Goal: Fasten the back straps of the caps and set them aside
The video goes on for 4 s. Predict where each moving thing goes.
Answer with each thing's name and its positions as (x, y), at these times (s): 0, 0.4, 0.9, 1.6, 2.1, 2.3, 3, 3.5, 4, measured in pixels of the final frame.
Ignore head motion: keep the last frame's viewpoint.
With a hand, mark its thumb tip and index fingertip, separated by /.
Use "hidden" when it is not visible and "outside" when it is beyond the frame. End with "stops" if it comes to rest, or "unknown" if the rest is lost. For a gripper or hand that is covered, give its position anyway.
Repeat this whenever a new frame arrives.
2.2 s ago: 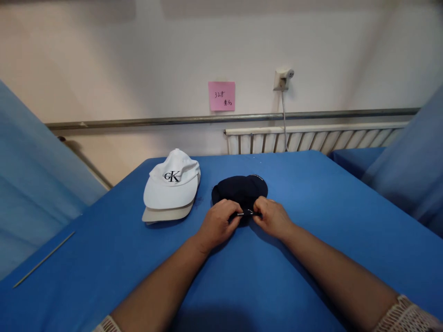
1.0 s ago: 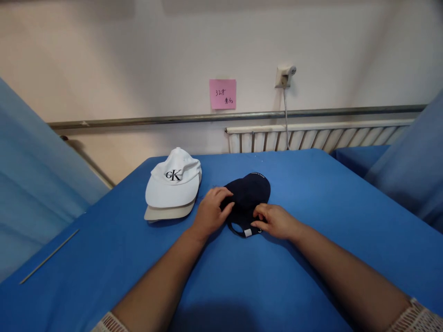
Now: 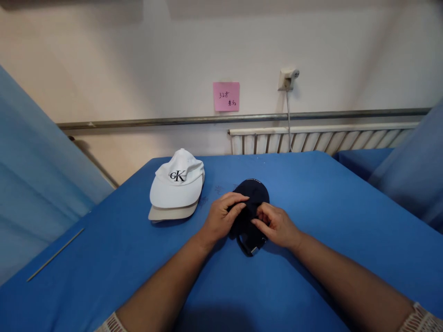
dark navy baseball cap: (251, 208) (251, 211) (260, 204) (253, 209) (251, 210) (253, 209) (252, 209) (245, 206) (247, 210)
left hand: (243, 204)/(250, 200) (242, 204)/(244, 192) (249, 215)/(242, 205) (245, 217)/(235, 224) (239, 225)/(237, 227) (239, 222)/(237, 223) (244, 221)/(241, 225) (227, 204)/(225, 205) (238, 202)/(239, 195)
right hand: (256, 221)/(260, 222) (259, 209)/(261, 213) (278, 192)/(279, 201) (264, 203)/(269, 212) (260, 209)/(265, 217) (264, 203)/(269, 211) (262, 207)/(265, 216) (267, 202)/(267, 203) (263, 204)/(262, 206)

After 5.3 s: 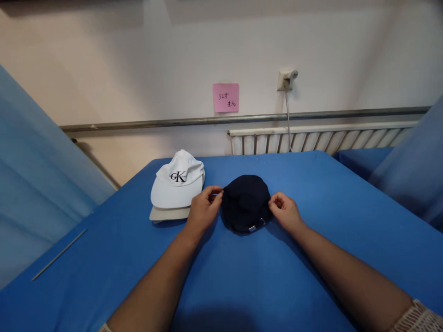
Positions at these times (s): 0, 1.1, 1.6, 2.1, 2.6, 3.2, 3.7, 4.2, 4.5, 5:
dark navy baseball cap: (246, 203) (247, 201) (247, 202) (242, 199) (245, 206) (243, 211) (243, 210) (240, 211) (238, 212) (245, 218)
left hand: (222, 195)/(223, 190) (226, 198)/(226, 198) (223, 196)/(227, 201) (220, 198)/(222, 198) (233, 202)/(233, 190) (235, 213)/(239, 204) (236, 220)/(239, 217) (224, 204)/(227, 199) (222, 204)/(229, 199) (221, 195)/(232, 194)
right hand: (270, 203)/(271, 205) (269, 207)/(271, 210) (268, 211)/(269, 212) (265, 209)/(267, 212) (261, 217)/(263, 220) (254, 233)/(255, 233) (254, 235)/(255, 235) (252, 232)/(254, 234) (268, 197)/(271, 188) (278, 202)/(282, 208)

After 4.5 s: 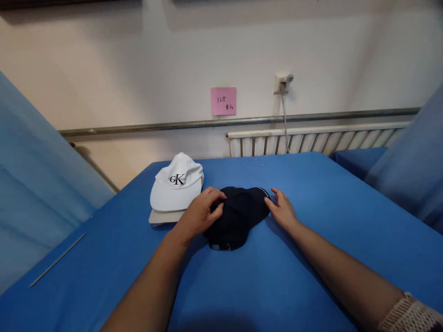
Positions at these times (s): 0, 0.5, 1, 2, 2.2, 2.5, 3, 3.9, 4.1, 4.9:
dark navy baseball cap: (237, 214) (244, 220) (257, 217) (254, 214) (256, 214) (250, 213) (250, 213) (251, 213) (251, 213) (291, 154)
left hand: (221, 206)/(228, 201) (220, 197)/(230, 196) (237, 180)/(248, 183) (220, 188)/(219, 183) (231, 201)/(230, 197) (222, 192)/(221, 197) (221, 192)/(221, 195) (232, 203)/(234, 204) (228, 201)/(230, 201) (228, 204)/(227, 206)
right hand: (266, 199)/(269, 189) (276, 204)/(280, 209) (270, 205)/(269, 203) (269, 196)/(269, 190) (270, 195)/(269, 196) (269, 197)/(268, 198) (271, 197)/(271, 200) (284, 226)/(286, 232) (289, 245)/(287, 245) (308, 176)/(314, 176)

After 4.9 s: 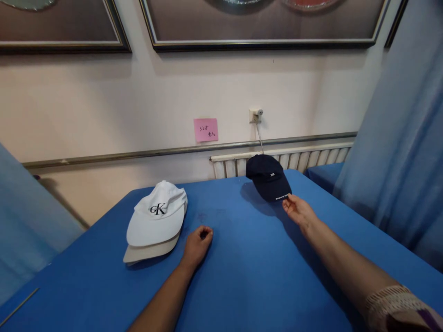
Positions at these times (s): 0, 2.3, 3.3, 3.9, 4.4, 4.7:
dark navy baseball cap: (269, 178) (292, 178) stops
white CK baseball cap: (158, 213) (161, 214) (223, 214) (235, 220) (241, 223) (237, 223)
left hand: (213, 232)/(212, 234) (146, 225)/(123, 225) (219, 229)/(218, 219) (198, 223)/(203, 215) (221, 238)/(218, 220) (220, 237)/(212, 216)
right hand: (286, 196)/(291, 196) (228, 250)/(227, 245) (250, 217)/(249, 218) (265, 206)/(260, 206) (260, 215)/(271, 205) (253, 222)/(255, 217)

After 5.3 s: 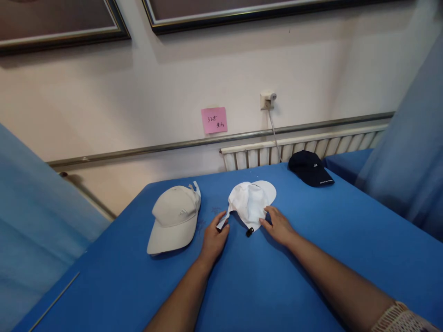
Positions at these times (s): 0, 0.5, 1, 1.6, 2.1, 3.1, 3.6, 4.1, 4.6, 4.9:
left hand: (229, 225)/(228, 213) (235, 238)/(242, 235) (239, 235)/(247, 229) (252, 246)/(253, 236) (254, 234)/(255, 235) (253, 225)/(254, 229) stops
right hand: (262, 219)/(263, 209) (257, 232)/(253, 231) (260, 227)/(255, 227) (261, 229)/(257, 227) (264, 221)/(265, 220) (261, 222)/(263, 222) (260, 223)/(263, 222) stops

